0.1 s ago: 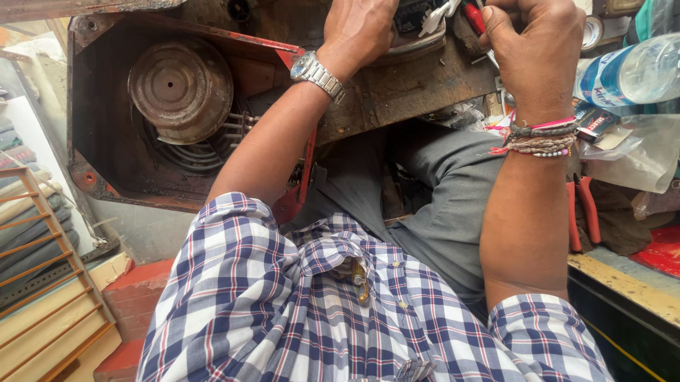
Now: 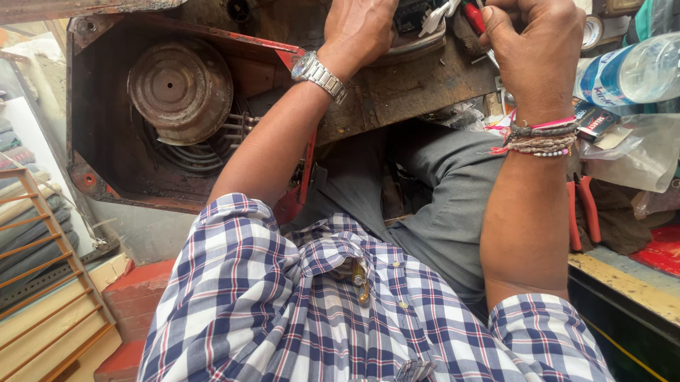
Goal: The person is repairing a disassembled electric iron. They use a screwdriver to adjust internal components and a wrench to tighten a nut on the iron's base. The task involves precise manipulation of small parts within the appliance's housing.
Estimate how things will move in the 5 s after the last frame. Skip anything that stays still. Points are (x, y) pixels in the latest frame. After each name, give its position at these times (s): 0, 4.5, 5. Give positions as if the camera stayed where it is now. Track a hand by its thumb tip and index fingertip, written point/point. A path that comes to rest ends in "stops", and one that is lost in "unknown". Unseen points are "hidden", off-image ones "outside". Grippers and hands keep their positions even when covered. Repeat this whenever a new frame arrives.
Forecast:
right hand: (493, 8)/(486, 1) (479, 17)/(475, 14) (479, 18)/(475, 12)

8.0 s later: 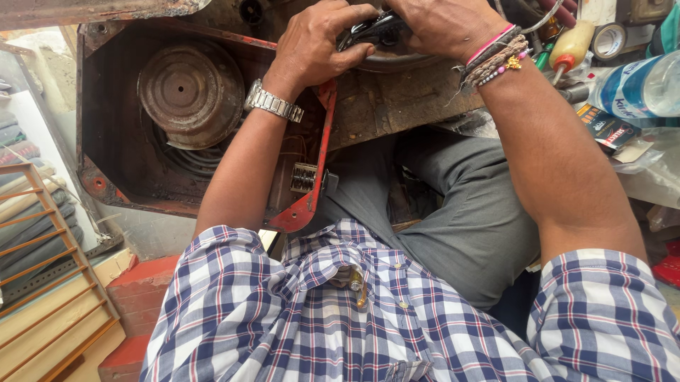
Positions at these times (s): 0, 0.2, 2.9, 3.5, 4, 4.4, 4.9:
electric iron with black handle: (387, 36) (390, 36) (411, 36) (410, 34) (406, 33) stops
small silver wrench: hidden hidden hidden (486, 43) (463, 30) (445, 33) (431, 39)
left hand: (374, 45)/(374, 11) (374, 47)/(374, 11) (372, 25)/(364, 4) (379, 49)/(377, 8) stops

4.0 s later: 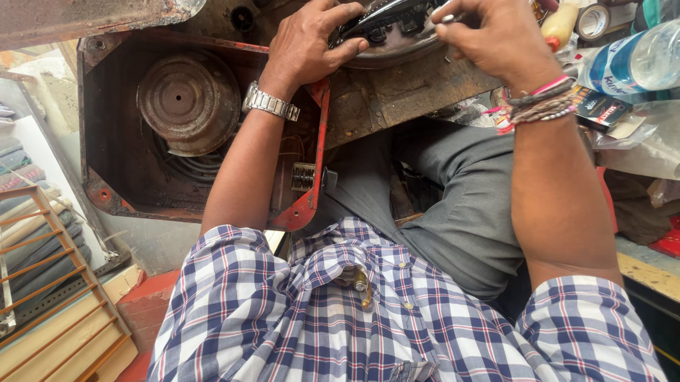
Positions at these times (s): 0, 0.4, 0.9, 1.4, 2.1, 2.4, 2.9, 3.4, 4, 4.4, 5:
small silver wrench: (448, 19) (431, 24) (418, 31) (414, 31) (414, 23) (403, 30) (399, 33) (426, 26) (430, 22) (431, 19) (424, 26)
right hand: (437, 30)/(436, 23) (439, 25)/(439, 16) (432, 31)/(433, 33) (425, 32)/(429, 36) (411, 37)/(430, 25) (397, 40)/(421, 36) (401, 49)/(410, 33) (429, 37)/(429, 19) (432, 29)/(426, 9) (436, 27)/(436, 11) (427, 45)/(437, 22)

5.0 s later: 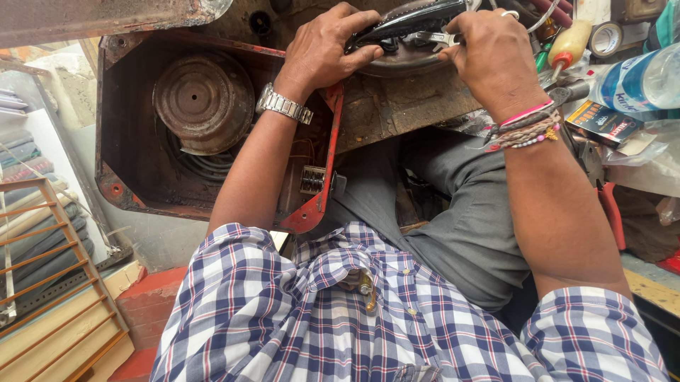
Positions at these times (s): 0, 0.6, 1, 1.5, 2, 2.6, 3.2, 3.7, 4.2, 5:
small silver wrench: (442, 38) (442, 42) (435, 45) (439, 37) (428, 44) (424, 45) (419, 43) (421, 44) (418, 43) (448, 33)
left hand: (382, 52)/(376, 17) (389, 58)/(375, 29) (391, 61)/(374, 30) (392, 64)/(376, 34) (392, 66)/(373, 37) (391, 66)/(373, 34) (391, 65)/(373, 37) (390, 64)/(374, 34) (391, 64)/(375, 33) (388, 60)/(371, 28)
right hand: (444, 56)/(456, 34) (443, 56)/(452, 38) (431, 62)/(447, 42) (450, 51)/(448, 39) (451, 56)/(441, 49) (441, 59)/(437, 45) (440, 57)/(436, 43) (443, 54)/(437, 40) (431, 50)/(443, 49) (453, 39)/(454, 27)

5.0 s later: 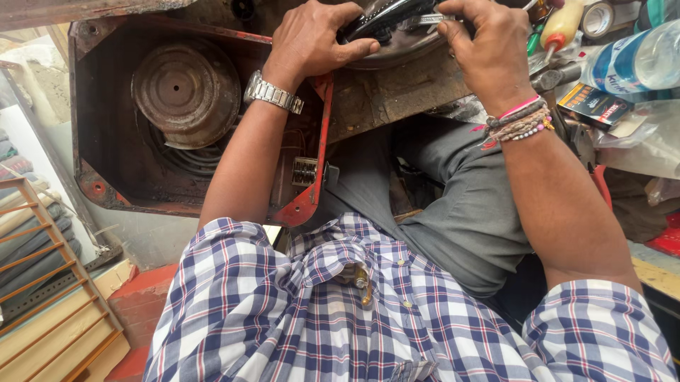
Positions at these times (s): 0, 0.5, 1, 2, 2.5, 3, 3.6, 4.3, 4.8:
small silver wrench: (439, 18) (433, 15) (442, 7) (437, 17) (434, 22) (438, 16) (436, 14) (407, 26) (441, 18)
right hand: (445, 24)/(445, 11) (439, 17)/(439, 3) (446, 16)/(460, 13) (404, 34)/(433, 24) (432, 34)/(446, 17) (441, 28)/(443, 7) (454, 20)/(443, 3) (408, 37)/(433, 29) (443, 26)/(446, 10)

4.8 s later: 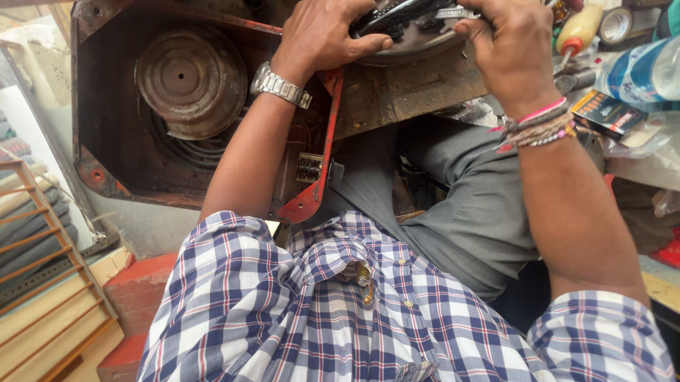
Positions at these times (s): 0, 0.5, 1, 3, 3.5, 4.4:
right hand: (459, 22)/(463, 5) (456, 18)/(465, 5) (458, 19)/outside (463, 9)/(472, 3) (459, 16)/(464, 8) (454, 33)/(470, 16)

